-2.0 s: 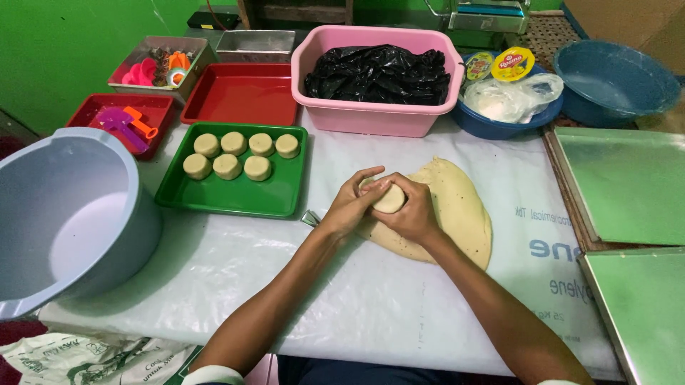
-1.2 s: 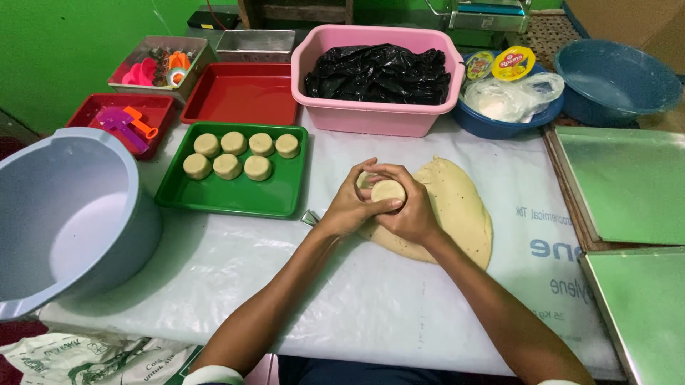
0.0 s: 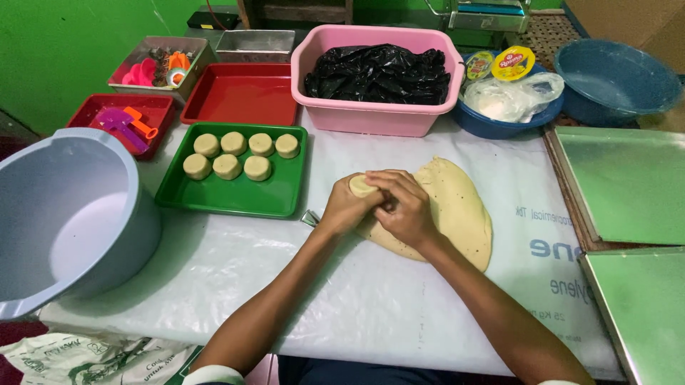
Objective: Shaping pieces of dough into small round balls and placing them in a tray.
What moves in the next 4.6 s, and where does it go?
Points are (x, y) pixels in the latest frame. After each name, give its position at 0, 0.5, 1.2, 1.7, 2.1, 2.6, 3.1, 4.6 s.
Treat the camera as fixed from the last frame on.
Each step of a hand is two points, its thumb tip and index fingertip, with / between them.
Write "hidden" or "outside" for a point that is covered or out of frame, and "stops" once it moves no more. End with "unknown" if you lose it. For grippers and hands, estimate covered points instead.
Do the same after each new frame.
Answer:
round dough ball: (363, 187) (366, 193) (368, 193) (380, 198) (380, 197) (392, 195) (389, 194) (385, 198)
left hand: (394, 200)/(386, 188) (394, 209)/(386, 195) (373, 177)/(369, 170) (391, 196)/(369, 162) (394, 195)/(375, 165) (393, 187)/(382, 174) (393, 187)/(392, 196) (396, 196)/(393, 197)
right hand: (376, 200)/(366, 182) (374, 200)/(361, 183) (359, 208)/(364, 179) (364, 208)/(367, 183) (362, 206)/(367, 189) (375, 195)/(383, 186) (374, 194)/(379, 185) (364, 204)/(372, 179)

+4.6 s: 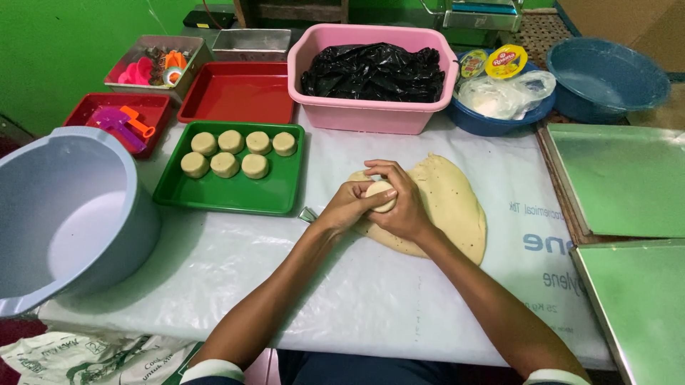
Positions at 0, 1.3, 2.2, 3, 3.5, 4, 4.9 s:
round dough ball: (380, 196) (387, 192) (363, 187) (364, 186) (368, 190) (378, 196) (394, 153)
left hand: (391, 193)/(388, 195) (385, 180)/(374, 167) (391, 204)/(382, 189) (390, 200)/(383, 188) (369, 173)/(374, 176) (388, 193)/(372, 158) (362, 163)/(364, 166)
right hand: (359, 202)/(367, 177) (371, 200)/(374, 185) (372, 199)/(356, 179) (373, 197)/(360, 169) (360, 202)/(360, 170) (364, 205)/(361, 184) (380, 160)/(383, 136)

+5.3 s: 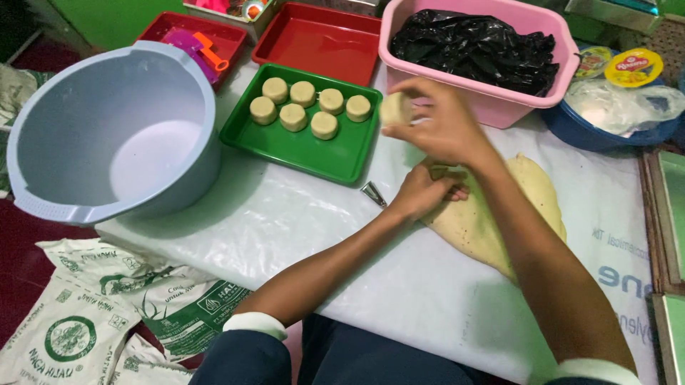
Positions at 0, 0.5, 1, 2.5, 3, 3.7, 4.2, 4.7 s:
round dough ball: (395, 111) (354, 130) stops
small lump of dough: hidden hidden hidden hidden hidden (551, 184) (441, 178) (434, 171)
left hand: (464, 180)/(461, 165) (445, 180)/(443, 184) (454, 181)/(457, 171) (458, 183)/(461, 183) (460, 187)/(463, 184) (461, 171)/(464, 171) (448, 151)/(464, 158) (457, 149)/(450, 182)
right hand: (388, 133)/(392, 93) (351, 143)/(352, 118) (414, 118)/(416, 106) (496, 154)/(509, 176) (546, 140)/(537, 181) (590, 150)/(564, 173) (439, 180)/(448, 164) (480, 164)/(473, 159)

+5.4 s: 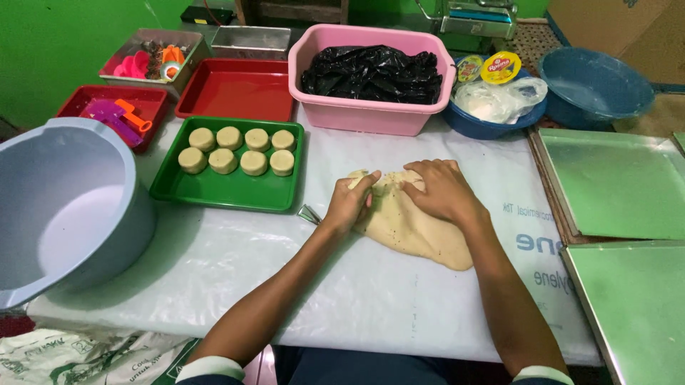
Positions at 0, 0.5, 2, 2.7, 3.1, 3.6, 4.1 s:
left hand: (375, 173)/(369, 206) (382, 179)/(376, 205) (372, 165)/(384, 176) (378, 176)/(378, 188) stops
right hand: (407, 186)/(408, 173) (416, 187)/(412, 176) (371, 185)/(373, 171) (371, 197)/(377, 170) (376, 201)/(377, 172) stops

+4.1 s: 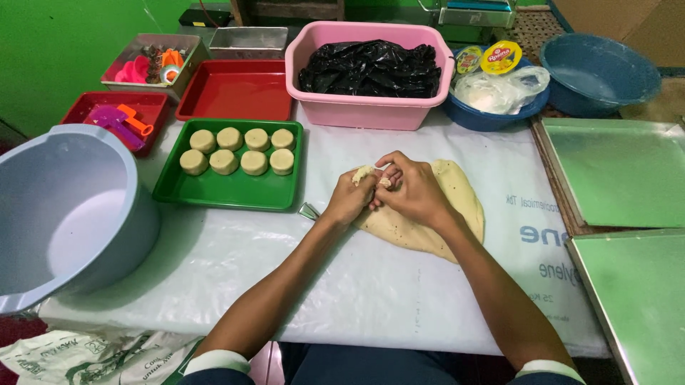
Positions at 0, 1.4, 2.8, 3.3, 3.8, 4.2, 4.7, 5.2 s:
small lump of dough: (364, 176) (361, 183) (366, 178) (373, 193) (376, 195) (377, 193) (369, 195) (370, 193)
left hand: (381, 173)/(382, 184) (372, 157)/(371, 197) (384, 177)/(387, 179) (370, 159)/(394, 184) (378, 165)/(398, 191) (376, 160)/(387, 199) (377, 165)/(383, 191) (380, 175)/(387, 193)
right hand: (378, 192)/(379, 169) (387, 200)/(388, 182) (399, 179)/(404, 184) (385, 195)/(373, 175) (384, 190)/(373, 180) (385, 185)/(373, 181) (405, 172)/(405, 157) (407, 180)/(407, 178)

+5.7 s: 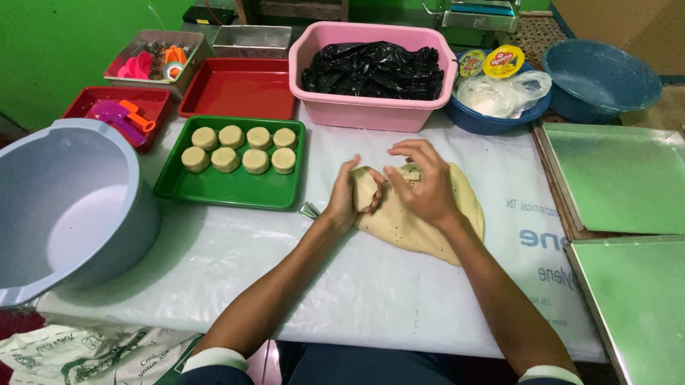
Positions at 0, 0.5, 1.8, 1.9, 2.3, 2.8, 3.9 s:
left hand: (357, 154)/(380, 181) (345, 157)/(400, 176) (370, 168)/(384, 165) (373, 167)/(385, 171) (364, 155)/(370, 187) (363, 152)/(372, 196) (387, 177)/(388, 164)
right hand: (388, 165)/(389, 152) (379, 183)/(373, 180) (357, 192)/(356, 154) (365, 190)/(372, 150) (381, 173)/(387, 138) (390, 167)/(380, 149) (399, 160)/(391, 148)

